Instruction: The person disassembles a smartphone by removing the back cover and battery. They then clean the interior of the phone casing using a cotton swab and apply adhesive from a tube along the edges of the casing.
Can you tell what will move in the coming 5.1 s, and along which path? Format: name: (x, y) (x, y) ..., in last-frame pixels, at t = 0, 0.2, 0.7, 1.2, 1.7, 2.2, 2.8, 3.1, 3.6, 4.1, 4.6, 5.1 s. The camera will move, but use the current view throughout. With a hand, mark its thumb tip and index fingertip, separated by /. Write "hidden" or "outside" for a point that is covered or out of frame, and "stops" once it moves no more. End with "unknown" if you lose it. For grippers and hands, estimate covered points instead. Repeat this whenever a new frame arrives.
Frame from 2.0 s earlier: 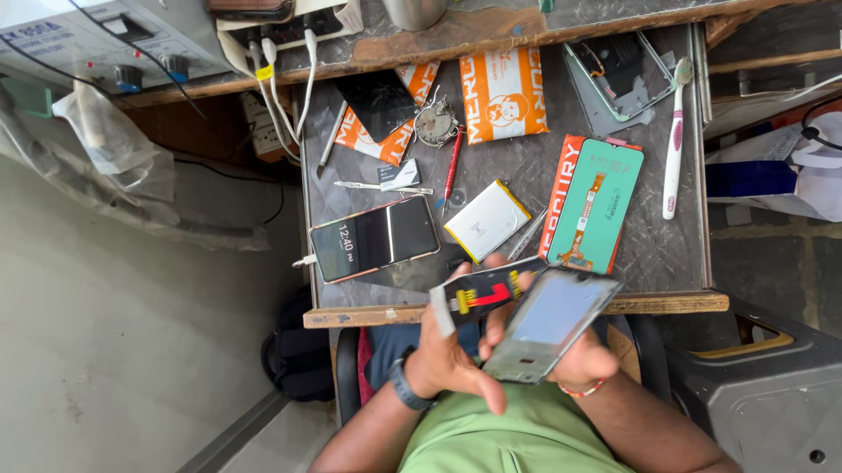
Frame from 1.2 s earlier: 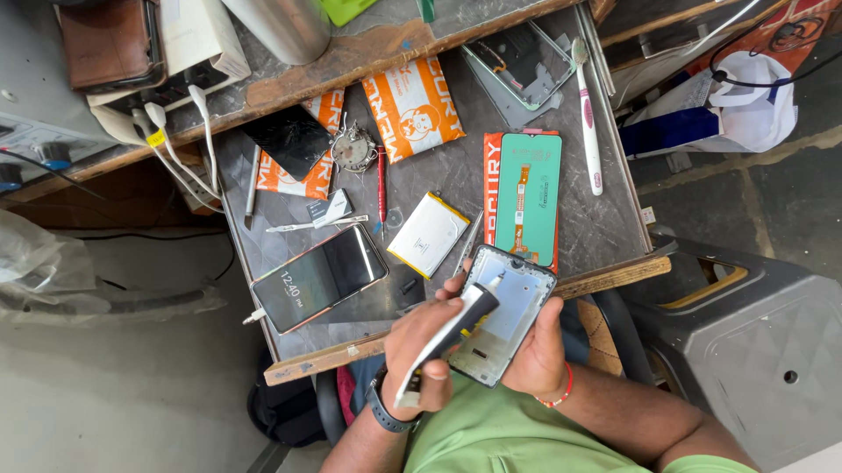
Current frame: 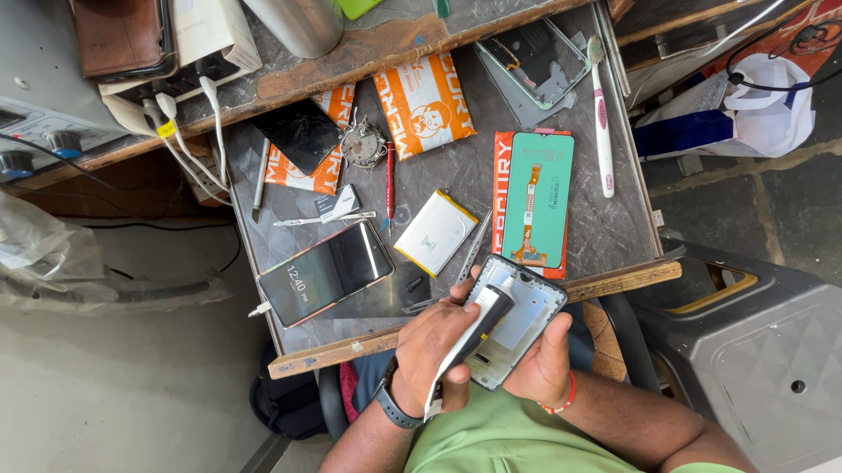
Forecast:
black adhesive tube: (470, 335) (469, 335) (465, 333) (467, 335) (436, 346) (454, 348) (448, 343) (448, 340) (444, 341) (440, 339) (439, 337) (447, 341)
left hand: (465, 364)/(472, 307) (464, 365)/(471, 306) (462, 362)/(467, 305) (462, 362)/(468, 306) (418, 384)/(432, 320) (443, 384)/(455, 324) (442, 374)/(450, 317) (442, 373)/(449, 316) (438, 371)/(445, 310) (431, 368)/(441, 308) (432, 364)/(438, 307) (443, 366)/(444, 310)
right hand: (575, 314)/(480, 274) (574, 315)/(480, 273) (574, 315)/(479, 274) (574, 316)/(479, 273) (574, 334)/(471, 285) (571, 334)/(475, 284) (568, 333)/(474, 285) (568, 332)/(473, 285) (567, 331)/(477, 286) stops

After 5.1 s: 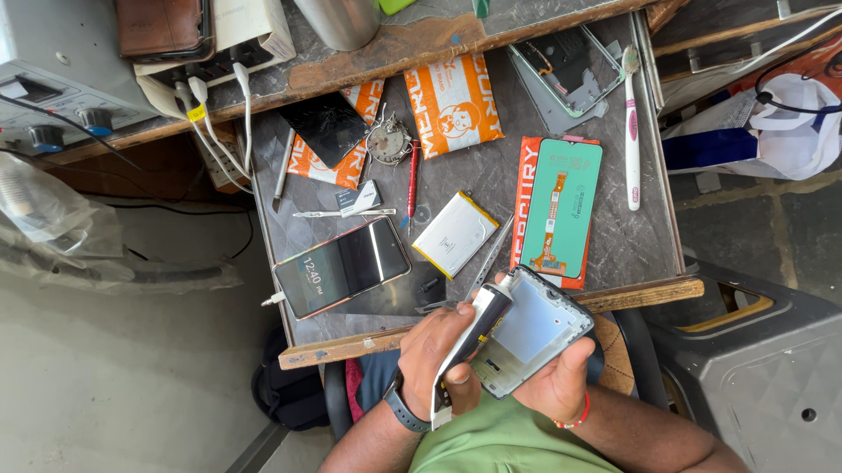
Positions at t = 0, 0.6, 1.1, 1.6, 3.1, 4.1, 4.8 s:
open smartphone casing frame: (531, 330) (533, 330) (533, 329) (535, 329) (547, 320) (554, 314) (565, 305)
right hand: (592, 340)/(503, 285) (597, 343)/(510, 282) (600, 345)/(507, 281) (601, 341)/(509, 279) (618, 336)/(521, 267) (630, 331)/(536, 261) (647, 327)/(548, 255)

